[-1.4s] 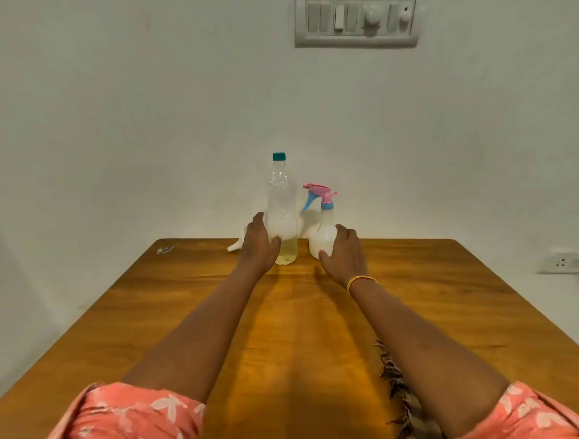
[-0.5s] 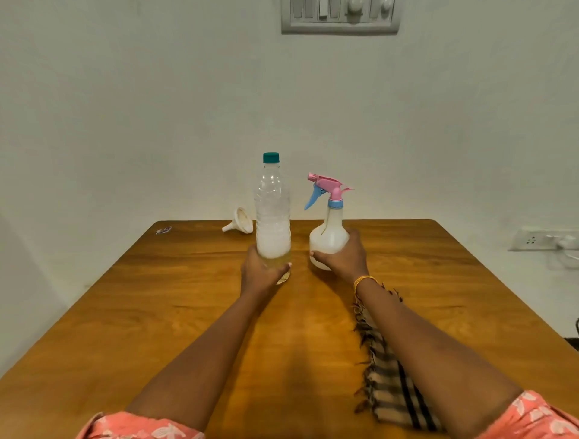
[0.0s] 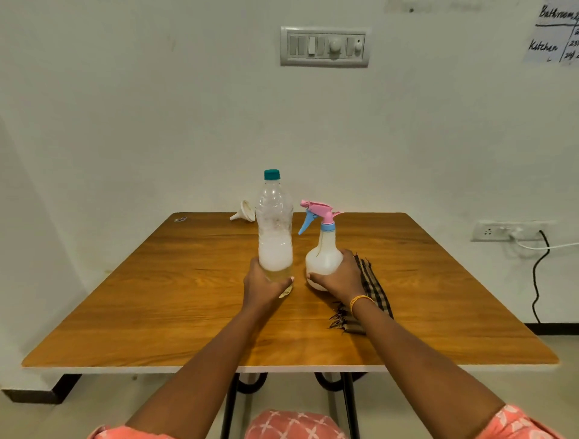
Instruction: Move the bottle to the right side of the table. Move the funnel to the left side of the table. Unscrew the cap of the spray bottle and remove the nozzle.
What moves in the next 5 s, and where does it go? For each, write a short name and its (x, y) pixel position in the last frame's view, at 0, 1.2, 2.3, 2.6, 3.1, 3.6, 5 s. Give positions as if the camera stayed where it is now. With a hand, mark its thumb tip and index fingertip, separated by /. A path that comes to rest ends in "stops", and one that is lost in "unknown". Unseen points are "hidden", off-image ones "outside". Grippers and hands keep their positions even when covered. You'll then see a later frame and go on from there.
clear plastic bottle: (275, 237) (256, 233) stops
white spray bottle body: (324, 262) (312, 261) (312, 261) (312, 261) (312, 261) (312, 261) (306, 283)
pink and blue spray nozzle: (320, 214) (309, 213) (309, 213) (309, 213) (309, 213) (309, 213) (296, 227)
white plastic funnel: (244, 212) (244, 212) (221, 220) (217, 251) (224, 280) stops
teal bottle cap: (271, 175) (256, 174) stops
left hand: (294, 276)/(265, 254) (220, 275)/(215, 255) (209, 223)/(206, 221) (210, 254)/(207, 254) (218, 282)/(211, 272) (289, 260)/(296, 251) (321, 281)/(306, 256)
right hand: (307, 278)/(335, 252) (239, 261)/(233, 246) (227, 229)/(230, 228) (229, 256)/(230, 253) (232, 295)/(239, 281) (312, 251)/(310, 255) (291, 240)/(299, 239)

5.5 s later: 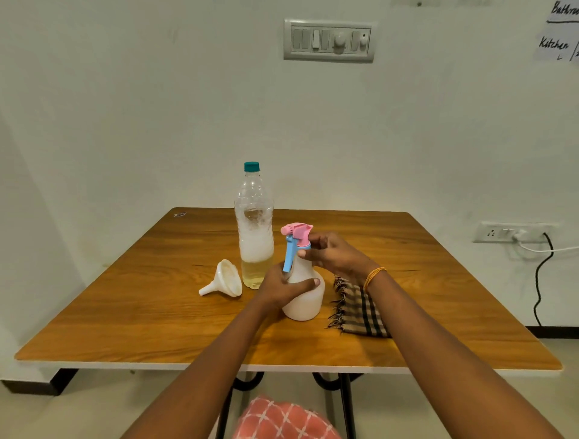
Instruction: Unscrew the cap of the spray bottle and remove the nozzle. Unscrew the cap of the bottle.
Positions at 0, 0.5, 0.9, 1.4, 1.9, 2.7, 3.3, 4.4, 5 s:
white spray bottle body: (303, 291) (304, 292) (304, 292) (305, 290) (304, 289) (295, 283) stops
pink and blue spray nozzle: (297, 237) (303, 238) (306, 237) (309, 235) (340, 183) (335, 254) (330, 261) stops
white plastic funnel: (223, 280) (223, 280) (223, 280) (223, 280) (223, 280) (223, 280) (223, 280) (211, 280) (223, 282)
left hand: (316, 279)/(301, 264) (319, 280)/(305, 264) (318, 281)/(305, 264) (319, 282)/(306, 265) (318, 283)/(304, 266) (307, 280)/(280, 262) (288, 276)/(271, 270) (216, 293)/(194, 264) (274, 211)/(240, 180)
right hand: (296, 256)/(291, 246) (294, 257)/(295, 238) (296, 258)/(297, 232) (298, 253)/(296, 236) (322, 200)/(321, 194) (329, 267)/(333, 260) (327, 249)/(343, 246) (243, 264)/(238, 260) (234, 173)/(252, 163)

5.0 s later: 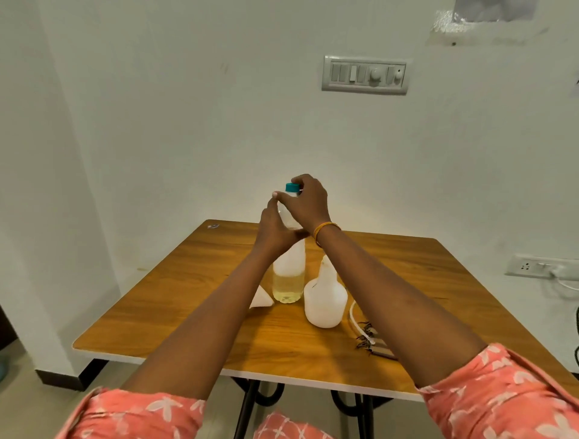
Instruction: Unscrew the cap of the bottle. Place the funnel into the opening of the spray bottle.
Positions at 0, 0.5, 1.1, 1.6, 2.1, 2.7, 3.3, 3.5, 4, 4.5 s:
white spray bottle body: (325, 298) (325, 298) (325, 298) (325, 298) (325, 298) (325, 298) (325, 298) (321, 303) (256, 316) (210, 298)
white plastic funnel: (261, 298) (261, 298) (261, 298) (261, 298) (261, 298) (261, 298) (257, 294) (257, 296) (211, 287) (189, 228)
teal bottle cap: (292, 187) (295, 186) (287, 188) (310, 192) hidden hidden hidden hidden (322, 281) (322, 281)
left hand: (310, 229)/(280, 199) (309, 225)/(284, 203) (305, 227)/(284, 206) (307, 230)/(286, 209) (308, 246)/(292, 228) (308, 244)/(297, 225) (274, 306)/(260, 279) (272, 305)/(260, 283) (230, 277)/(198, 266) (199, 221)/(183, 217)
right hand: (277, 193)/(293, 184) (285, 188)/(288, 183) (290, 188)/(285, 180) (311, 190)/(309, 195) (328, 274)/(331, 276) (306, 241)/(300, 229) (300, 256)/(308, 246) (301, 292)/(317, 269) (237, 323)/(257, 290) (193, 303)/(217, 276)

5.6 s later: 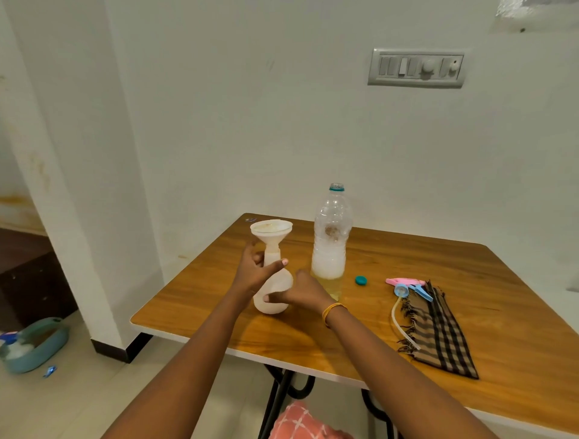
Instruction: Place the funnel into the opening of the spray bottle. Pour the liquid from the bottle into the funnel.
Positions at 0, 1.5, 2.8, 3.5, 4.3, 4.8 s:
clear plastic bottle: (331, 243) (348, 219) (361, 208) (361, 203) (364, 200) (365, 199)
white spray bottle body: (272, 285) (291, 283) stops
white plastic funnel: (271, 233) (293, 232) stops
left hand: (285, 262)/(262, 238) (309, 246)/(291, 217) (308, 246)/(291, 218) (309, 243)/(292, 216) stops
right hand: (269, 294)/(289, 278) (339, 241)/(338, 199) (358, 228)/(346, 193) (357, 224)/(345, 187) (356, 221)/(348, 185) (363, 220)/(349, 183)

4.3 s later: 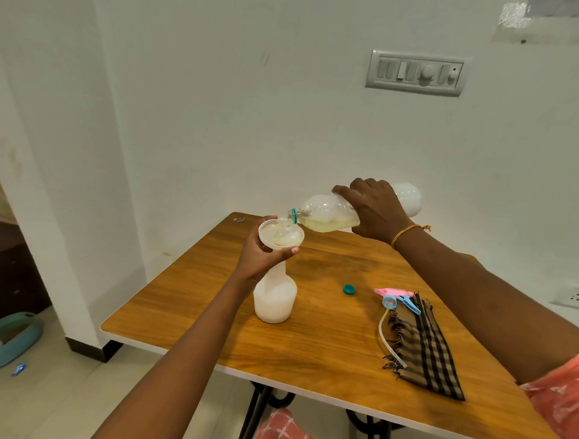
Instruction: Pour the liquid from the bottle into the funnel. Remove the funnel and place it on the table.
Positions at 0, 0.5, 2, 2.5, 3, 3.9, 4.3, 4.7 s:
clear plastic bottle: (356, 208) (357, 207) (334, 233) (330, 250) stops
white plastic funnel: (281, 236) (281, 236) (280, 236) (280, 237) (279, 238) (285, 228) (293, 226) (298, 224)
left hand: (298, 250)/(279, 220) (297, 249)/(278, 219) (294, 247)/(277, 220) (293, 248)/(277, 222) (294, 246)/(278, 223) (291, 272)/(275, 243) (289, 273)/(277, 247) (277, 260)/(277, 243)
right hand: (346, 230)/(340, 191) (354, 229)/(342, 190) (313, 245)/(339, 211) (303, 254)/(341, 227) (294, 254)/(294, 232) (302, 240)/(296, 231) (309, 229)/(306, 223) (311, 226)/(307, 221)

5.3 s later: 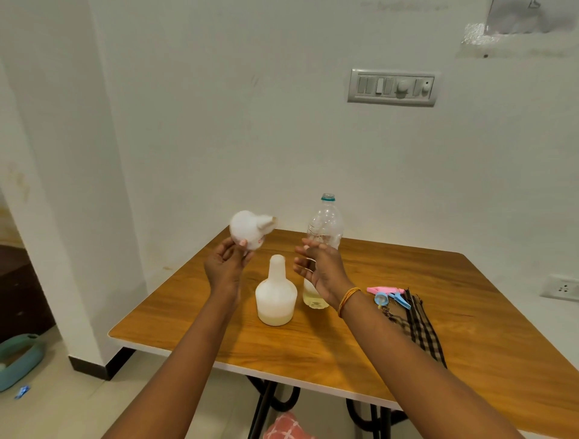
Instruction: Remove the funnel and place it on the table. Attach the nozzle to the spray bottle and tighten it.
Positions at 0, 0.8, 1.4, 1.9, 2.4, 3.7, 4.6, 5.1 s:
white spray bottle body: (276, 296) (276, 296) (281, 296) (290, 298) (299, 304) (302, 308) (303, 310) (301, 314)
pink and blue spray nozzle: (387, 294) (387, 294) (387, 294) (391, 296) (372, 273) (306, 238) (304, 253) (306, 254)
white plastic funnel: (249, 229) (249, 287) stops
left hand: (242, 245)/(237, 240) (252, 304)/(244, 293) (284, 288)/(271, 272) (298, 282)/(278, 269) (312, 289)/(297, 277) (314, 294)/(298, 279) (313, 293)/(299, 280) (309, 292)/(297, 280)
right hand: (303, 251)/(300, 243) (308, 296)/(299, 290) (325, 296)/(315, 291) (369, 291)/(376, 288) (363, 274)/(370, 271) (296, 255)/(304, 249) (289, 270)/(302, 257) (281, 267)/(296, 260)

